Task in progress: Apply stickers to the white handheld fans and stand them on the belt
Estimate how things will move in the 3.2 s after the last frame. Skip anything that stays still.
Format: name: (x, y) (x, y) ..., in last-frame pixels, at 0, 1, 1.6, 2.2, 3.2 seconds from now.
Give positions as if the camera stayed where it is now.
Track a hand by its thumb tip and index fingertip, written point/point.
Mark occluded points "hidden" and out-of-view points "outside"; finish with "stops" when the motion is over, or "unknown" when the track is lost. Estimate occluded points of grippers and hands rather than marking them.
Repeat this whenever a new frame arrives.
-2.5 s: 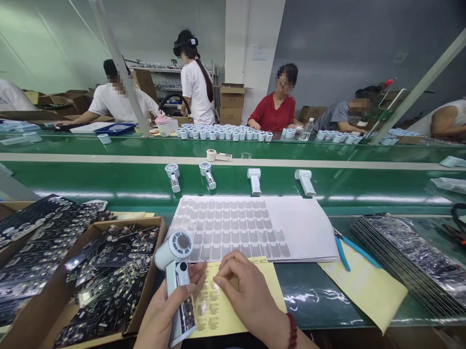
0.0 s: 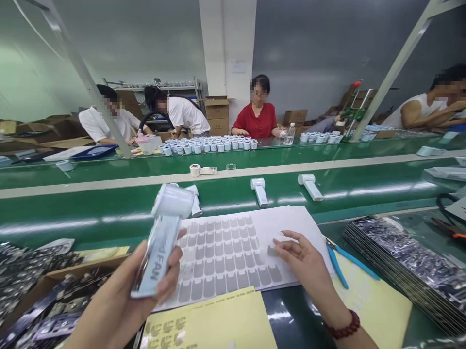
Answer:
white handheld fan: (163, 238) (176, 297) (180, 301) (162, 328) (192, 269)
small clear printed sticker: hidden hidden hidden outside (203, 279)
left hand: (161, 248)/(177, 234) (168, 295)/(169, 291) (170, 306)/(169, 294) (176, 339)/(171, 314) (197, 274)/(195, 261)
right hand: (274, 247)/(278, 236) outside/(176, 316) (176, 338)/(201, 274) (202, 341)/outside (210, 275)/(209, 282)

